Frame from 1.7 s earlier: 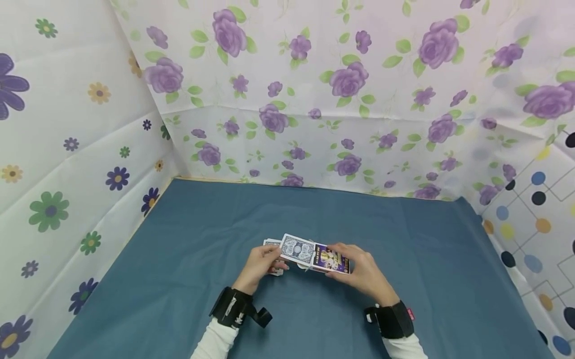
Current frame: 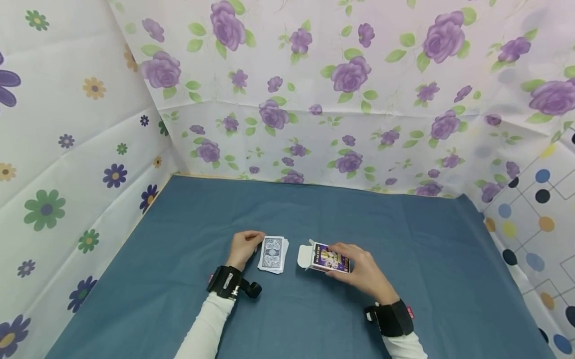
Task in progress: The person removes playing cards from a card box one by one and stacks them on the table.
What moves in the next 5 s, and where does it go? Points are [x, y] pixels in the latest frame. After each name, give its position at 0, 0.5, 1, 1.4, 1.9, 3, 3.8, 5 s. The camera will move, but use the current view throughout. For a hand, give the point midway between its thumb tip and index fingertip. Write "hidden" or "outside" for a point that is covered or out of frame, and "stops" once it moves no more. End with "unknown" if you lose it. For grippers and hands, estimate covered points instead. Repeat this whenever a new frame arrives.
blue-backed playing card: hidden hidden hidden hidden hidden [306, 256] [299, 248] [282, 254]
left hand: [262, 233] [262, 233] [262, 233] [269, 233] [306, 255] [300, 260] [283, 251] [265, 239]

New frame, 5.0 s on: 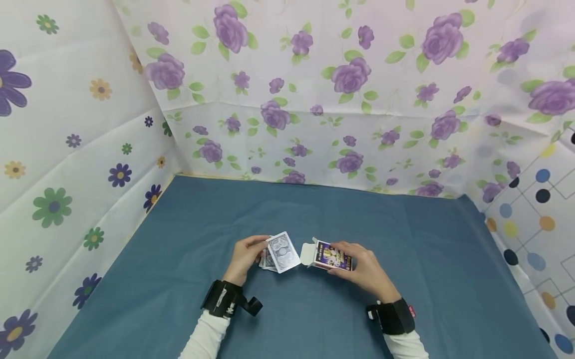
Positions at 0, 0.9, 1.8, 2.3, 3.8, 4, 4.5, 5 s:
blue-backed playing card: [283, 252] [271, 247] [271, 247] [271, 247] [271, 247] [271, 247] hidden hidden
blue-backed playing card: hidden hidden hidden hidden [310, 250] [306, 250] [291, 244] [270, 246]
left hand: [266, 238] [261, 235] [268, 231] [308, 253] [305, 259] [297, 258] [274, 248] [255, 236]

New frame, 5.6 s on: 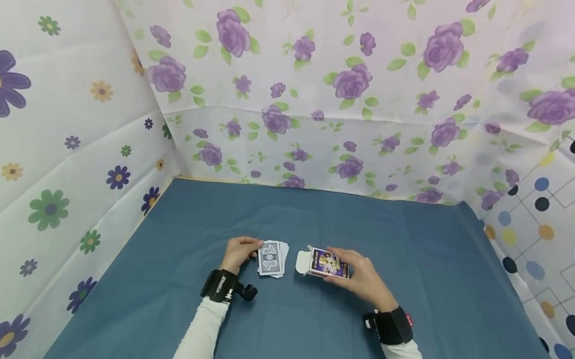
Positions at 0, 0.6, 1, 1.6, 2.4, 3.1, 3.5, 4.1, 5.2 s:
blue-backed playing card: hidden hidden hidden hidden hidden [305, 259] [302, 257] [301, 255] [274, 257]
left hand: [259, 240] [263, 240] [265, 239] [299, 254] [304, 269] [297, 264] [290, 261] [283, 253] [264, 238]

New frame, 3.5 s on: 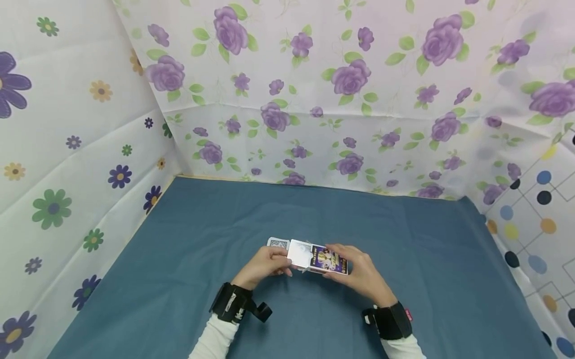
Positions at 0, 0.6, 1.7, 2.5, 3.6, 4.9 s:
blue-backed playing card: [300, 253] [299, 251] [274, 253] [276, 249] stops
left hand: [290, 258] [283, 250] [265, 235] [266, 235] [304, 267] [291, 251]

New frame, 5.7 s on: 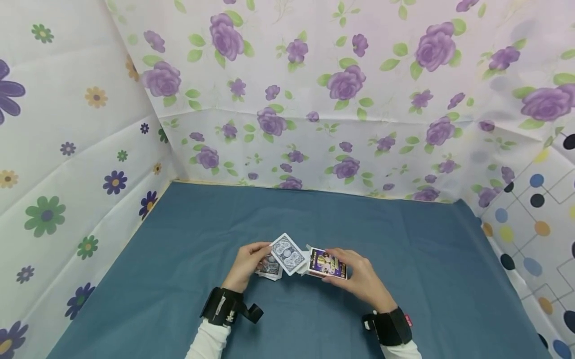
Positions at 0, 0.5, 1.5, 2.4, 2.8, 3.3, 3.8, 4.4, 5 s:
blue-backed playing card: [287, 253] [271, 259] [268, 254] [268, 254] [268, 254] [268, 254] [268, 254] hidden hidden
blue-backed playing card: hidden hidden hidden hidden hidden hidden [304, 257] [296, 254] [274, 256]
left hand: [269, 244] [260, 241] [263, 241] [302, 259] [302, 266] [301, 268] [296, 259] [282, 250] [261, 240]

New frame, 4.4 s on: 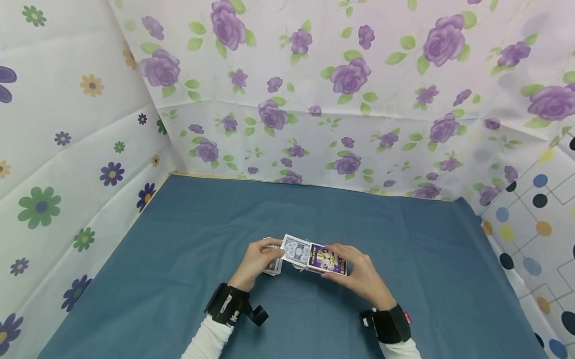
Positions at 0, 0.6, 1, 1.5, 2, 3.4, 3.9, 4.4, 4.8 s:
blue-backed playing card: [296, 250] [273, 252] [267, 254] [270, 256] [272, 257] [271, 245] hidden hidden hidden
blue-backed playing card: hidden hidden hidden hidden hidden [302, 253] [294, 248] [280, 250] [273, 256]
left hand: [282, 246] [260, 236] [261, 234] [266, 234] [268, 237] [296, 257] [282, 248] [269, 239] [265, 240]

